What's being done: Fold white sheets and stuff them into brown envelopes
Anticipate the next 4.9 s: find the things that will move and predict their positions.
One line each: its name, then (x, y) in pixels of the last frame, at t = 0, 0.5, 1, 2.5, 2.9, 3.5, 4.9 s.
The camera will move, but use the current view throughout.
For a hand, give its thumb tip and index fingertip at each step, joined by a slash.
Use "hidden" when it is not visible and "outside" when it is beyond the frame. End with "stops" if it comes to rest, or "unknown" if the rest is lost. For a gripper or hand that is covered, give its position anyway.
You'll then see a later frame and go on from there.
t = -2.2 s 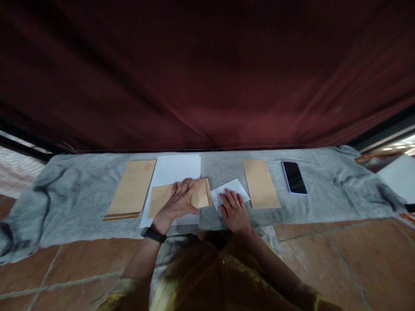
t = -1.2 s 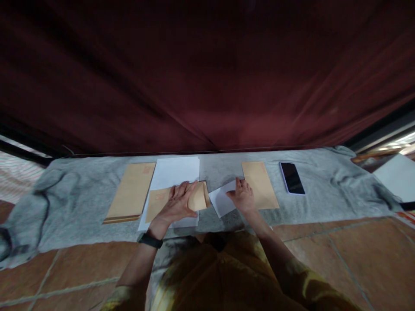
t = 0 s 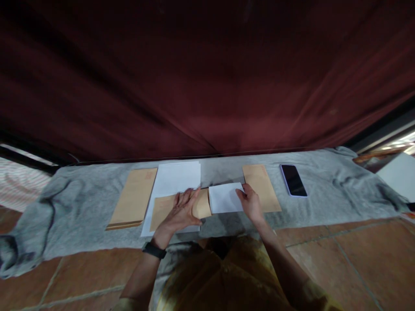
brown envelope: (180, 208) (182, 209) (187, 208) (196, 206) (196, 206) (206, 191) (211, 188)
left hand: (200, 223)/(199, 189) (201, 224)/(200, 189) (206, 225)/(205, 190) (211, 223)/(214, 190) (211, 223)/(214, 190) (213, 210)/(226, 187) (212, 197)/(209, 196)
right hand: (238, 190)/(238, 191) (235, 191)/(233, 190) (225, 197)/(222, 198) (223, 204)/(222, 207) (224, 204)/(227, 198) (229, 202)/(228, 205) (229, 201)/(230, 201)

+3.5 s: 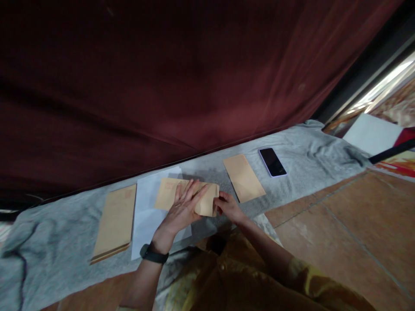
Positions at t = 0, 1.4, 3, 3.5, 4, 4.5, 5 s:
brown envelope: (187, 196) (194, 191) (194, 191) (193, 192) (193, 192) (191, 188) (198, 187)
left hand: (199, 213)/(206, 187) (197, 200)/(194, 200) (193, 199)/(187, 204) (192, 200)/(186, 203) unknown
right hand: (214, 201)/(214, 203) (214, 199)/(215, 199) (213, 199)/(218, 202) (212, 199)/(217, 201) (212, 200)/(216, 200) (215, 198)/(221, 196) (215, 200)/(216, 202)

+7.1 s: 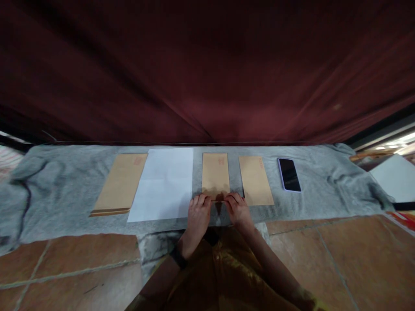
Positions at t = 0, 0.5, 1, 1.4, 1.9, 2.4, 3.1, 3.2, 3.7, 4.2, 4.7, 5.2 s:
brown envelope: (216, 175) (216, 175) (216, 176) (216, 176) (216, 176) (216, 175) (216, 176) (217, 176) (217, 176) (217, 176) (216, 176) (228, 169)
left hand: (209, 204)/(212, 202) (209, 203)/(212, 198) (214, 216)/(220, 202) (213, 218)/(216, 202) (216, 218)/(214, 201) (212, 216)/(216, 200) (207, 212)/(207, 201) (207, 209)/(208, 201) (205, 206)/(208, 196) (208, 200)/(202, 190) (213, 199)/(209, 203) (216, 193)/(217, 199)
right hand: (226, 202)/(224, 202) (227, 200)/(224, 200) (218, 212)/(215, 199) (219, 216)/(218, 201) (226, 217)/(227, 201) (218, 215)/(219, 199) (226, 215)/(228, 199) (226, 215)/(228, 199) (215, 217)/(214, 202) (219, 217)/(220, 201) (220, 214)/(220, 199) (232, 194)/(228, 201)

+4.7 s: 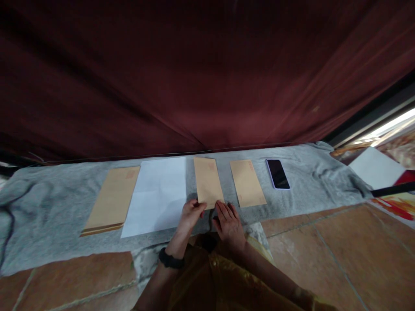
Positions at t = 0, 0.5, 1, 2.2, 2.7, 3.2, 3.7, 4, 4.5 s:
brown envelope: (208, 181) (219, 174) (207, 184) (206, 187) (214, 182) (209, 184) stops
left hand: (207, 204)/(203, 209) (208, 197)/(210, 204) (213, 208)/(209, 214) (209, 212)/(207, 215) (216, 209)/(215, 210) (203, 198)/(206, 199) (208, 208)/(203, 199) (206, 205)/(201, 196) (206, 206)/(201, 196)
right hand: (215, 219)/(214, 204) (224, 197)/(222, 205) (216, 206)/(215, 209) (224, 205)/(225, 208) (223, 201)/(222, 208) (214, 210)/(208, 195) (212, 215)/(208, 202) (211, 211)/(208, 201) (216, 211)/(210, 200)

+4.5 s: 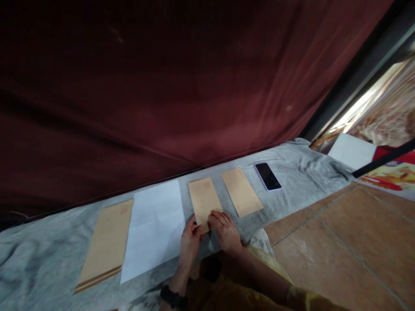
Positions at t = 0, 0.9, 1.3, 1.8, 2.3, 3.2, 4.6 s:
left hand: (205, 225)/(199, 215) (202, 226)/(197, 216) (219, 243)/(218, 228) (217, 248)/(211, 230) (214, 250)/(211, 231) (202, 231)/(200, 228) (216, 222)/(211, 227)
right hand: (217, 227)/(209, 217) (221, 239)/(214, 225) (225, 239)/(217, 225) (229, 239)/(222, 223) (219, 245)/(212, 229) (225, 240)/(219, 224) (223, 226)/(215, 213)

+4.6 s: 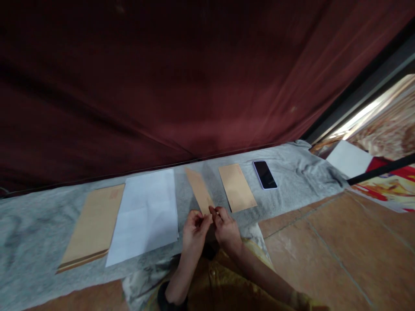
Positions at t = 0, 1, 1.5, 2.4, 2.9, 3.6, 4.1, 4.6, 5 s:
brown envelope: (201, 192) (204, 197) (204, 196) (235, 184) stops
left hand: (209, 215)/(203, 220) (204, 222)/(201, 220) (202, 221)/(199, 218) (235, 206)/(232, 198) (233, 208)/(228, 195) (231, 210)/(229, 197) (240, 211)/(242, 199) (243, 216)/(241, 204) (240, 214)/(240, 204)
right hand: (215, 219)/(208, 207) (217, 212)/(218, 218) (221, 212)/(219, 213) (256, 199)/(253, 198) (256, 201)/(253, 198) (255, 202)/(253, 199) (255, 201)/(253, 200) (255, 201)/(254, 200) (249, 198)/(244, 194)

